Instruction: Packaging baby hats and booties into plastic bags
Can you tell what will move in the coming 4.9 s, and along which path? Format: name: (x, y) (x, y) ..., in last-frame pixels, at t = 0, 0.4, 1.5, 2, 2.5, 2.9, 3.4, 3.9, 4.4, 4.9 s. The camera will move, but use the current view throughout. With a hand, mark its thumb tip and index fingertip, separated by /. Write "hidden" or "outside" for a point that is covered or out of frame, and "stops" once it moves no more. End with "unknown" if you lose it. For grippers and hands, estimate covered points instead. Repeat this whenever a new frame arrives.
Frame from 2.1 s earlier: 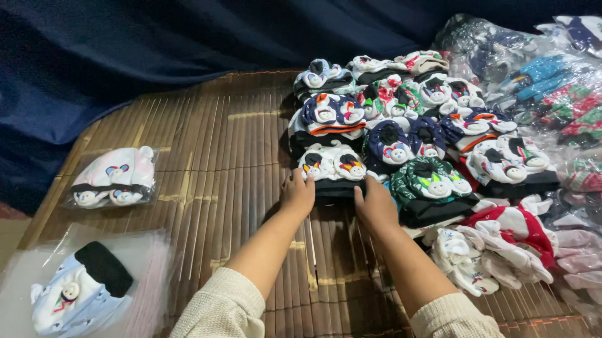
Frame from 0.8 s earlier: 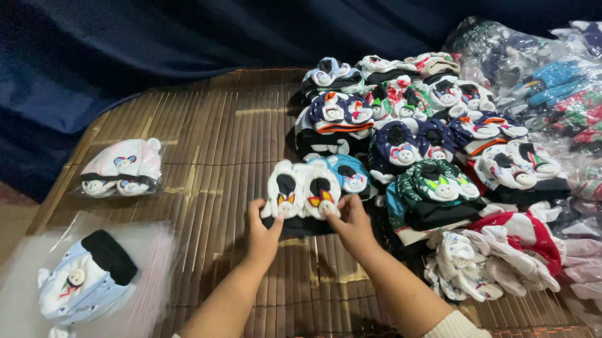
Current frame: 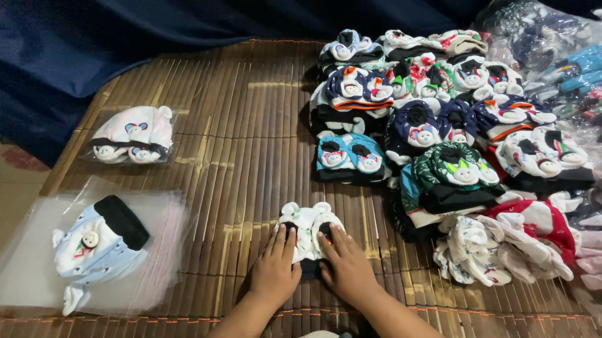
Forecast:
white baby hat with ears and black brim: (309, 239) (308, 239) (312, 238) (308, 239) (314, 226) (314, 227) (317, 227) (316, 228) (322, 229) (329, 220)
white baby bootie: (293, 226) (259, 224) (245, 238) (245, 238) (245, 238) (245, 238) (245, 238) (245, 238) (249, 234) (266, 222)
white baby bootie: (325, 225) (344, 226) (360, 218) (375, 231) (312, 264) (331, 257) (337, 262) (329, 264) (343, 261) (343, 261)
left hand: (298, 262)/(293, 230) (251, 237)/(257, 230) (294, 268)/(296, 239) (303, 260)/(308, 243) (301, 236)/(308, 220) (310, 248)/(317, 233) (308, 260)/(316, 244) (304, 268)/(312, 250) (300, 266)/(305, 250) (308, 273)/(313, 261)
right hand: (322, 264)/(320, 233) (358, 234)/(350, 226) (366, 244)/(363, 225) (393, 233)/(382, 227) (319, 291)/(309, 273) (332, 277)/(325, 252) (347, 279)/(342, 257) (318, 266)/(327, 258) (252, 268)/(244, 235) (275, 225)/(271, 214)

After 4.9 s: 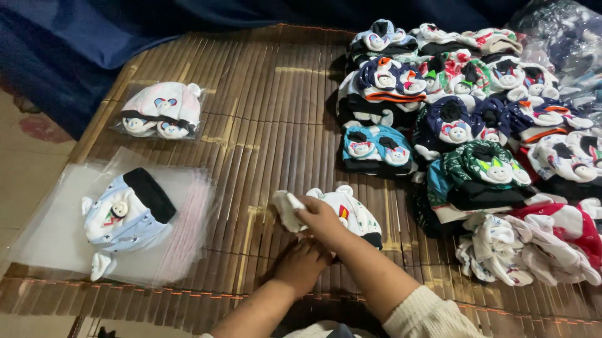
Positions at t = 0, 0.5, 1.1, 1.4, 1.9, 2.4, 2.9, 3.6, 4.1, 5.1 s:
white baby hat with ears and black brim: (350, 214) (337, 226) (336, 217) (333, 214) (342, 215) stops
white baby bootie: (290, 210) (389, 208) (353, 228) (351, 230) (332, 247) (326, 252) (323, 259) (330, 262) (323, 258) (328, 255)
left hand: (326, 264)/(331, 253) (322, 262)/(325, 249) (325, 256)/(325, 253) (318, 238)/(317, 232) (319, 232)/(320, 227) (317, 250)/(320, 241) (314, 252)/(317, 239) (310, 263)/(314, 246) (303, 259)/(308, 250) (315, 261)/(317, 254)
right hand: (299, 214)/(293, 202) (395, 229)/(392, 212) (359, 257)/(355, 230) (356, 256)/(355, 233) (329, 271)/(323, 245) (328, 266)/(327, 255) (325, 275)/(324, 254) (348, 275)/(339, 262) (375, 260)/(374, 247) (369, 265)/(368, 255)

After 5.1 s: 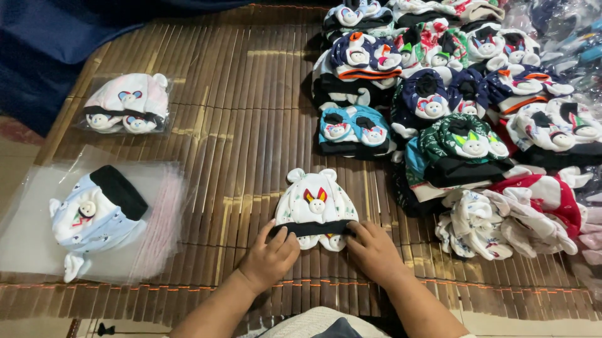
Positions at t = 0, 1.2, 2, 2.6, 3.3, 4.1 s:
left hand: (294, 248)/(297, 241) (284, 247)/(285, 242) (291, 178)/(291, 173) (321, 224)/(318, 200) (322, 242)/(322, 213) (307, 231)/(295, 197)
right hand: (348, 248)/(346, 239) (350, 245)/(350, 240) (325, 237)/(314, 214) (335, 199)/(331, 186) (330, 179)/(327, 169) (331, 230)/(331, 201)

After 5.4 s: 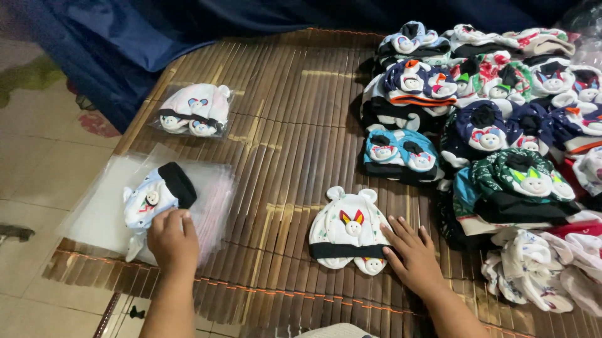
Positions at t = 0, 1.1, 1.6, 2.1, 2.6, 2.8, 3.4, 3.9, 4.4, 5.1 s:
white baby hat with ears and black brim: (351, 225) (351, 225) (351, 225) (351, 225) (351, 225) (351, 225) (351, 225) (351, 225) (352, 227) (379, 228)
white baby bootie: (333, 261) (333, 261) (333, 261) (333, 261) (333, 261) (333, 261) (333, 261) (333, 261) (333, 261) (376, 267)
white baby bootie: (371, 265) (371, 265) (371, 265) (371, 265) (371, 265) (371, 265) (371, 265) (371, 265) (369, 266) (411, 258)
light blue knotted baby hat: (156, 199) (183, 195) (173, 196) (138, 196) (140, 205) stops
clear plastic bag: hidden hidden hidden hidden (197, 197) (215, 200) (320, 216) (321, 225) (277, 214) (281, 212)
left hand: (189, 218)/(186, 215) (215, 212)/(218, 202) (159, 210)/(150, 184) (145, 190)/(149, 197) (229, 208)/(212, 186) (224, 202)/(225, 179) (344, 267)/(355, 265) (302, 251)/(313, 233) (297, 246)/(303, 235) (297, 245)/(303, 233)
right hand: (386, 251)/(382, 226) (386, 249)/(383, 225) (385, 249)/(382, 224) (386, 250)/(383, 224) (386, 249)/(383, 224) (385, 250)/(384, 226) (361, 254)/(361, 232) (381, 237)/(401, 237) (372, 244)/(393, 241) (389, 236)/(416, 209)

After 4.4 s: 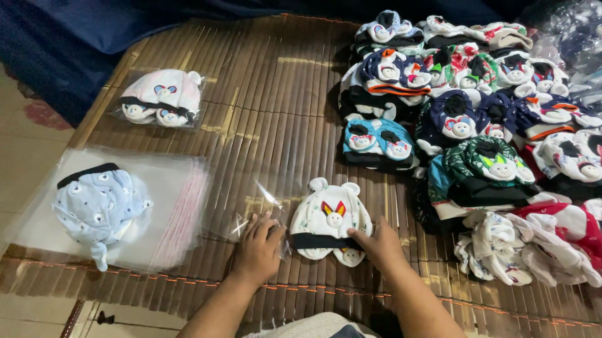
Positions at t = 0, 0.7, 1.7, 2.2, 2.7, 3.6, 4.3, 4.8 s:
white baby hat with ears and black brim: (332, 218) (358, 218) (344, 218) (343, 220) (341, 216) (366, 209) stops
white baby bootie: (314, 253) (356, 257) hidden hidden hidden hidden hidden hidden
white baby bootie: (350, 256) (390, 246) hidden hidden hidden hidden hidden hidden
clear plastic bag: (256, 208) (260, 206) (261, 205) (261, 201) (268, 192) (283, 183) (271, 172) (264, 168)
left hand: (278, 240)/(283, 229) (277, 239)/(283, 227) (279, 241)/(285, 226) (297, 255)/(286, 227) (297, 239)/(293, 230) (288, 230)/(292, 220) (280, 223)/(286, 212) (286, 218)/(285, 202)
right hand: (352, 234)/(372, 230) (368, 225)/(393, 199) (330, 257)/(320, 233) (336, 260)/(331, 242) (346, 260)/(344, 246) (373, 248)/(381, 221) stops

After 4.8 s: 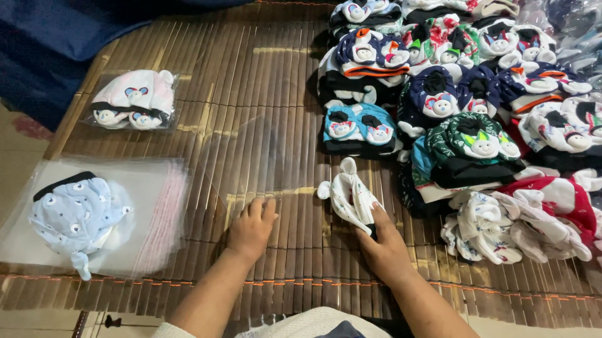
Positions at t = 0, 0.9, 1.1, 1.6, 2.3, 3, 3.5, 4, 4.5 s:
white baby hat with ears and black brim: (353, 199) (321, 225) (321, 223) (318, 219) (307, 218) (298, 199) (296, 194) (298, 201) (298, 202)
clear plastic bag: (246, 167) (267, 172) (268, 176) (281, 183) (295, 201) (308, 206) (299, 200) (304, 207) (303, 206)
left hand: (273, 215)/(270, 199) (280, 220)/(279, 197) (281, 220)/(285, 202) (308, 229)/(306, 204) (328, 253)/(328, 217) (348, 255)/(345, 217) (349, 261)/(350, 223) (341, 257)/(341, 220) (344, 263)/(349, 228)
right hand: (360, 235)/(364, 208) (343, 262)/(328, 242) (344, 262)/(328, 242) (338, 257)/(341, 224) (334, 261)/(344, 221) (326, 268)/(327, 246) (348, 247)/(346, 227) (317, 249)/(310, 222) (306, 234)/(290, 221)

